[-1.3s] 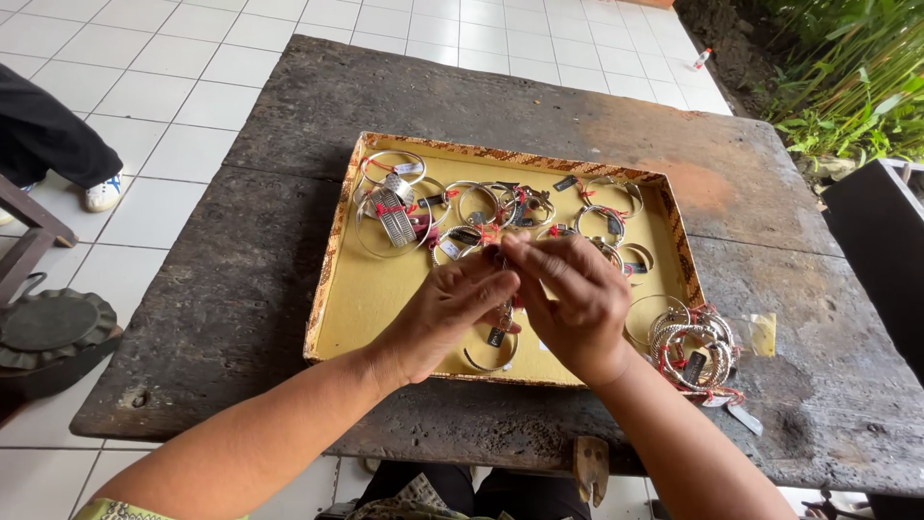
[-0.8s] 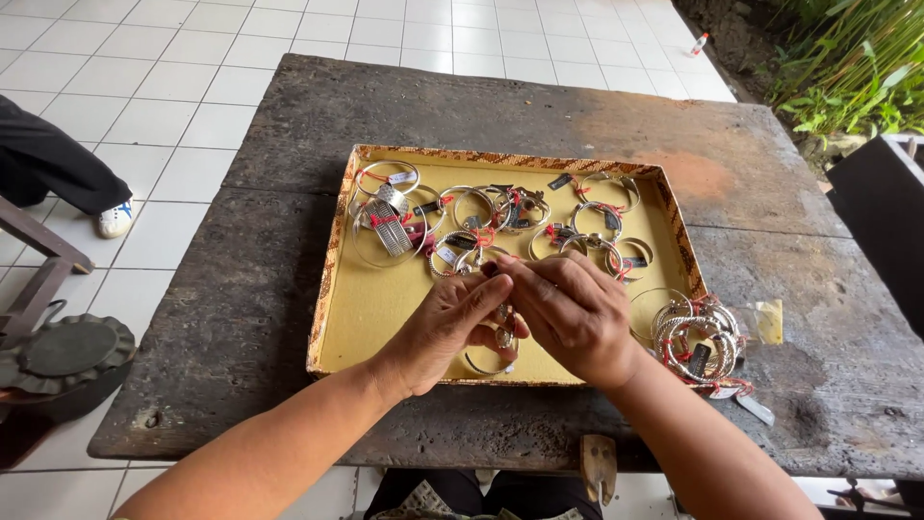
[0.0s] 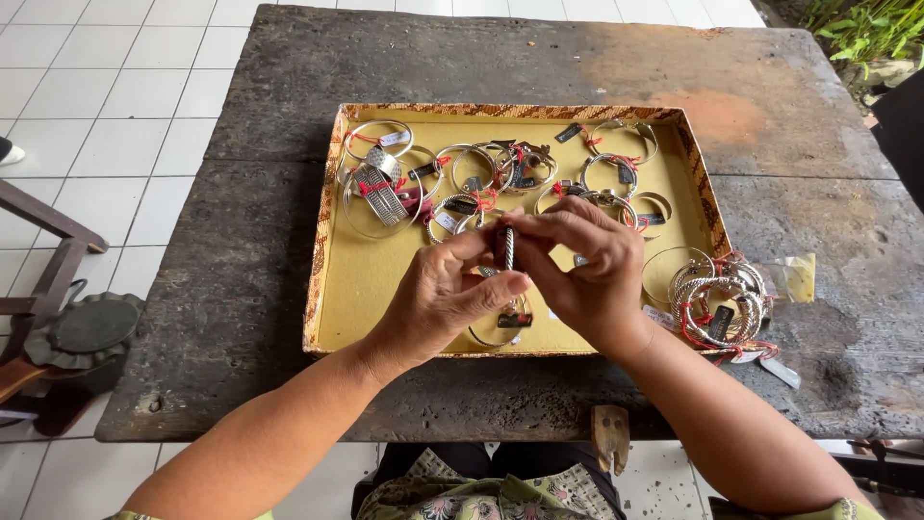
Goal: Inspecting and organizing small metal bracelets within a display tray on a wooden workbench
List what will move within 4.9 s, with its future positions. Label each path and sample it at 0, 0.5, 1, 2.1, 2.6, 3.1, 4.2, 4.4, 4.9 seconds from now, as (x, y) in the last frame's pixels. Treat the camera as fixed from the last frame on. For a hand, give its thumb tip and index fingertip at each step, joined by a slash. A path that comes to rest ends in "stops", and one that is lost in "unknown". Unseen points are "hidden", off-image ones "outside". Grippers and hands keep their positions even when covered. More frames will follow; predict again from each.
twisted silver bracelet: (508, 261) (508, 279) (516, 256) (496, 280) (526, 279) (503, 281) (507, 284) (516, 270) (511, 273)
left hand: (534, 279)/(531, 257) (522, 276)/(529, 273) (532, 300)/(532, 250) (504, 263)/(529, 253) (528, 330)/(530, 245) (511, 289)/(527, 277) (512, 299)/(526, 279) (522, 315)/(520, 258) (515, 312)/(528, 260)
right hand: (509, 233)/(509, 221) (516, 237)/(507, 224) (511, 234)/(515, 214) (531, 242)/(510, 222) (528, 240)/(526, 224) (519, 248)/(520, 227) (519, 256)/(514, 257) (506, 244)/(510, 225) (517, 239)/(513, 224)

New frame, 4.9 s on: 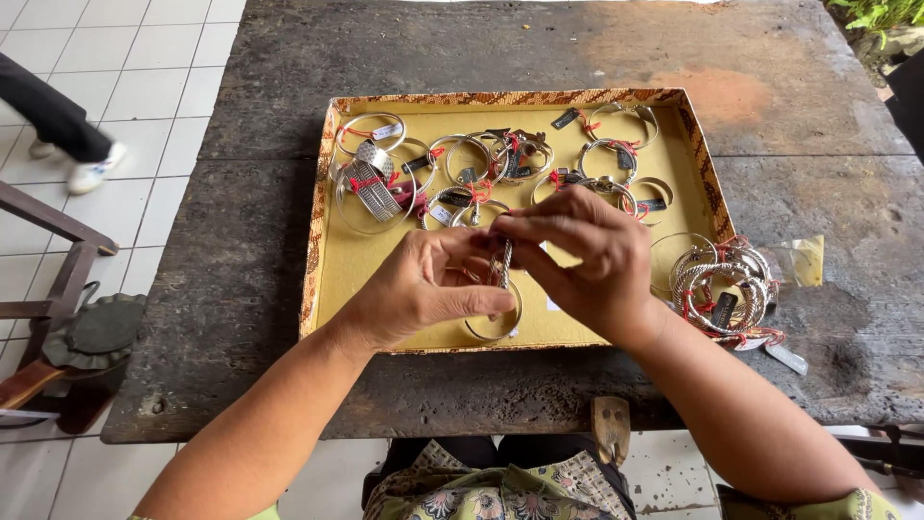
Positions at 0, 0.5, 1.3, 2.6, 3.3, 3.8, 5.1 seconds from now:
twisted silver bracelet: (504, 269) (489, 298) (509, 256) (491, 250) (481, 264) (475, 271) (460, 202)
dark red polishing cloth: (495, 240) (490, 243) (500, 234) (503, 233) (555, 208) (506, 260) (490, 250)
left hand: (508, 308)/(522, 255) (500, 276)/(523, 282) (513, 304)/(515, 209) (509, 298)/(513, 205) (458, 300)/(513, 200) (455, 301)/(513, 201) (436, 189)/(465, 176)
right hand: (508, 234)/(503, 219) (508, 249)/(492, 243) (504, 224)/(508, 214) (488, 235)/(501, 233) (550, 184)/(549, 175) (502, 250)/(486, 243) (489, 248)/(486, 226)

